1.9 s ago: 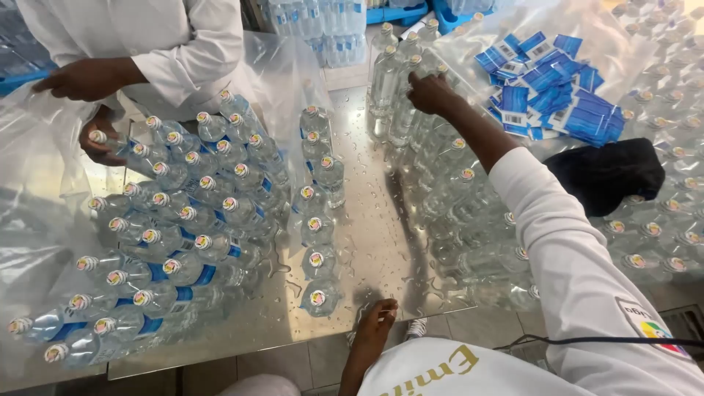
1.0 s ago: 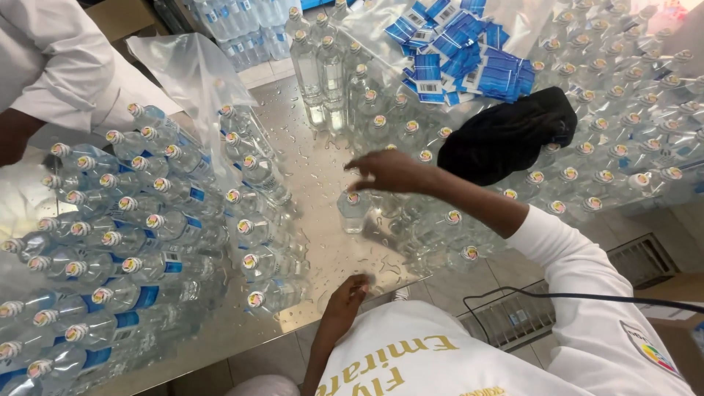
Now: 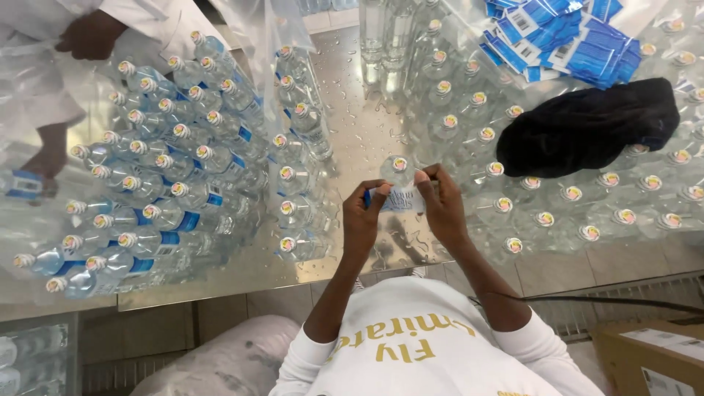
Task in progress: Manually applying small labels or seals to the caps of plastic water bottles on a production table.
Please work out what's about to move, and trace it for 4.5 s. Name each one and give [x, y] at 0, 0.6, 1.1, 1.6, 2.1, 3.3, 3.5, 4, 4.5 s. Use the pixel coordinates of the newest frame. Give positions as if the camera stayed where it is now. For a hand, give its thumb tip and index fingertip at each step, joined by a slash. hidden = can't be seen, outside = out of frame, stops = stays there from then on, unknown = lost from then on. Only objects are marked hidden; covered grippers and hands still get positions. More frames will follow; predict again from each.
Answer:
blue and white sleeve label: [398, 199] [397, 214] [394, 211] [400, 213] [402, 217] [398, 169] [401, 171] [399, 169] [400, 175]
left hand: [386, 186]/[391, 186] [386, 188]/[399, 217] [380, 180]/[398, 198] [403, 214]/[386, 194] [382, 209]/[382, 197] [383, 165]/[387, 152] stops
right hand: [420, 174]/[416, 184] [390, 192]/[409, 205] [398, 217]/[396, 193] [409, 212]/[407, 193] [419, 227]/[422, 225] [404, 193]/[401, 179] [404, 193]/[398, 178] [410, 168]/[413, 167] [411, 170]/[414, 168]

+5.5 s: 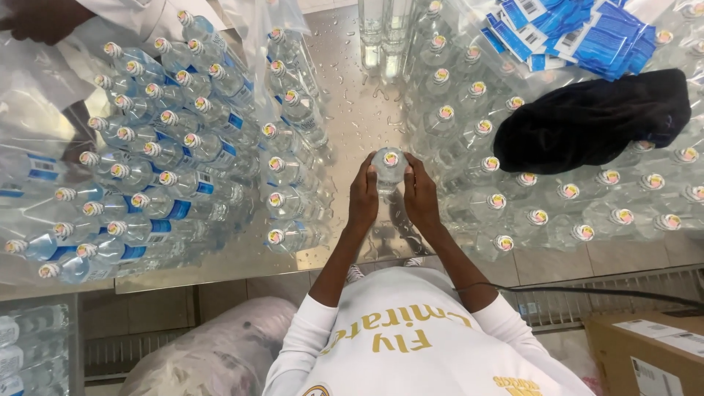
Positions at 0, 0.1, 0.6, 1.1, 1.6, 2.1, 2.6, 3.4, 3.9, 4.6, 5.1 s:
clear plastic water bottle: [388, 171] [388, 171] [388, 171] [388, 171] [388, 171] [388, 171] [386, 171] [343, 49] outside outside outside
blue and white sleeve label: [388, 179] [389, 180] [390, 183] [389, 184] [388, 185] [387, 184] [384, 182] [343, 58] hidden hidden hidden
clear plastic water bottle: [371, 23] [371, 23] [371, 23] [371, 23] [371, 23] [371, 23] [371, 23] [371, 23] [365, 21] [357, 17] [376, 131]
left hand: [371, 167]/[373, 152] [371, 167]/[374, 152] [369, 167]/[375, 152] [368, 166]/[375, 151] [368, 172]/[370, 155] [368, 170]/[368, 166] [365, 169]/[365, 166] [354, 256]/[357, 246] [327, 279]/[332, 276] [333, 269]/[345, 263] [359, 260]/[369, 254]
right hand: [411, 167]/[405, 153] [411, 167]/[405, 153] [410, 171]/[407, 153] [409, 166]/[407, 150] [414, 166]/[407, 157] [416, 168]/[406, 156] [375, 190]/[394, 161] [331, 73]/[357, 54] [303, 31]/outside outside [374, 131]/[381, 116]

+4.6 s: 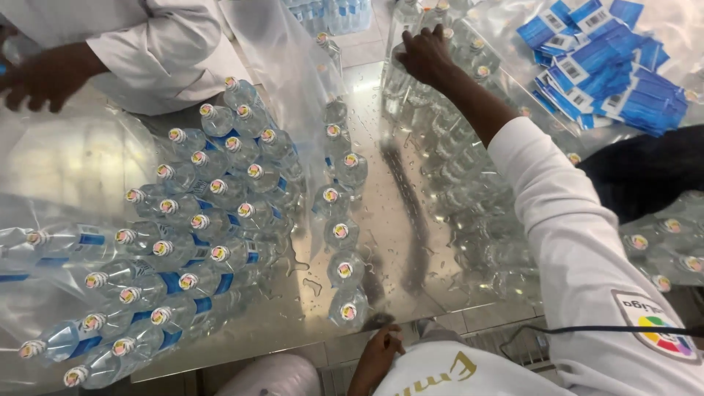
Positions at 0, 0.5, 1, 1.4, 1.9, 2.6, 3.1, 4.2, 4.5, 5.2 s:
clear plastic water bottle: [398, 84] [434, 194] [448, 250] stops
blue and white sleeve label: hidden hidden hidden [571, 94] [607, 141] [471, 282] [441, 285] [442, 297] [461, 303] [459, 292]
left hand: [394, 341]/[403, 331] [426, 330]/[430, 321] [445, 322]/[445, 314] [454, 305]/[452, 293] [451, 326]/[444, 300] [464, 272]/[469, 275] [429, 243]/[438, 277] [424, 256]/[424, 281] [454, 261]/[449, 285] [466, 283]/[437, 262]
right hand: [396, 55]/[407, 48] [433, 195]/[439, 180] [571, 96]/[555, 70] [561, 108]/[567, 78] [621, 145]/[634, 131] [488, 263]/[480, 258] [429, 305]/[440, 314] [487, 276]/[485, 270] [464, 306]/[466, 285] [462, 293]/[462, 266]

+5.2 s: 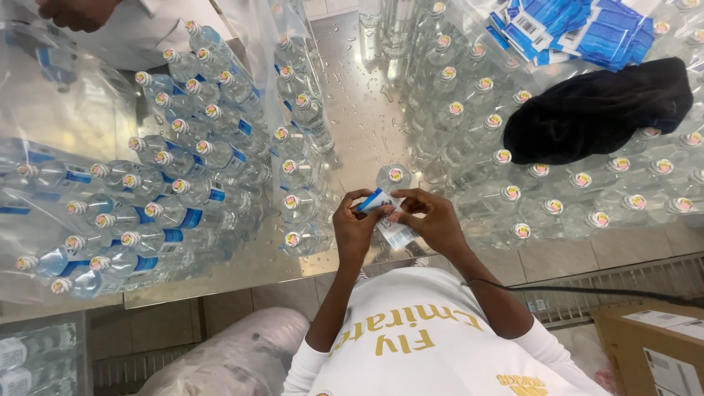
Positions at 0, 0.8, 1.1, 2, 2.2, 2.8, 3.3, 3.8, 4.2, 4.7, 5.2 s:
blue and white sleeve label: [388, 218] [398, 181] [391, 176] [385, 175] [386, 171] [394, 178] [394, 180] [397, 182] [394, 187] [395, 194] [394, 196]
left hand: [393, 208]/[372, 191] [386, 177]/[386, 153] [364, 181]/[368, 164] outside [401, 210]/[408, 199] unknown
right hand: [390, 218]/[393, 193] [403, 216]/[411, 211] [394, 200]/[401, 195] [387, 201]/[390, 195] [389, 221]/[391, 198] [386, 198]/[393, 191] [387, 197]/[407, 158] [411, 187]/[420, 153] [409, 179]/[405, 162] [413, 183]/[405, 164] [408, 188]/[412, 164]

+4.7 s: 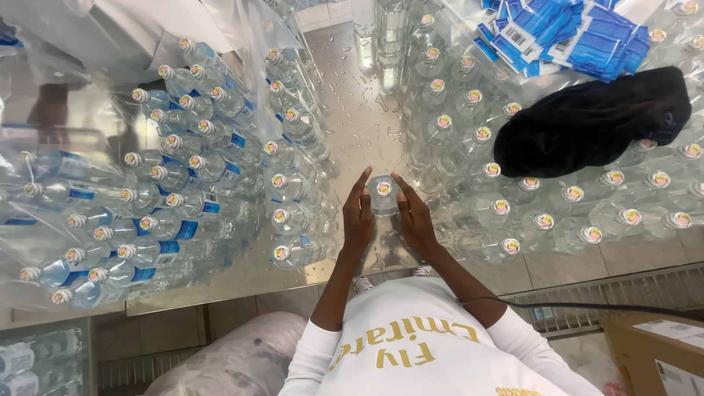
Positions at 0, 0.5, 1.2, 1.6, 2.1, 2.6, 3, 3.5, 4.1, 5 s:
clear plastic water bottle: [383, 198] [383, 198] [383, 198] [383, 198] [382, 199] [322, 171] [314, 169] stops
blue and white sleeve label: [383, 205] [382, 206] [382, 208] [381, 208] [379, 209] [324, 185] [323, 180] [322, 173] stops
clear plastic water bottle: [433, 141] [433, 141] [433, 141] [433, 141] [433, 141] [433, 141] [433, 141] [402, 158] [386, 184] [386, 184]
left hand: [364, 187]/[370, 169] [361, 187]/[369, 171] [359, 186]/[371, 174] [359, 191]/[366, 182] [355, 190]/[361, 188] [345, 218]/[325, 202] [353, 255]/[358, 249] [377, 256]/[382, 250] [369, 264]/[375, 259] [402, 186]/[401, 184]
right hand: [400, 193]/[393, 174] [395, 199]/[399, 174] [384, 210]/[403, 177] [384, 209]/[398, 178] [370, 220]/[397, 180] [326, 195]/[342, 159] [417, 144]/[415, 133] [405, 151]/[418, 145] [505, 51]/[500, 21] [431, 169]/[428, 171]

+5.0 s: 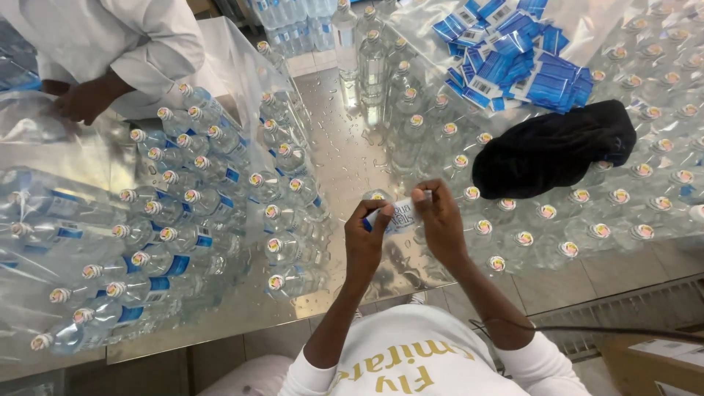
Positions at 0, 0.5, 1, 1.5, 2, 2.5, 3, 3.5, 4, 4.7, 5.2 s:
blue and white sleeve label: [394, 215] [388, 242] [389, 238] [381, 238] [382, 215] [377, 200] [379, 201] [378, 200] [380, 200] [377, 208] [378, 208]
left hand: [391, 208]/[390, 207] [373, 214]/[382, 253] [360, 207]/[378, 226] [382, 235]/[367, 226] [368, 215]/[364, 205] [349, 200]/[353, 189] [363, 200]/[369, 187] [366, 192]/[372, 183] [369, 190]/[375, 176] [361, 199]/[367, 187] [360, 203]/[366, 190]
right hand: [417, 191]/[414, 194] [381, 226]/[389, 227] [386, 241]/[386, 222] [392, 239]/[386, 226] [397, 222]/[397, 216] [383, 222]/[388, 216] [389, 226]/[385, 217] [390, 206]/[385, 197] [394, 199]/[386, 185] stops

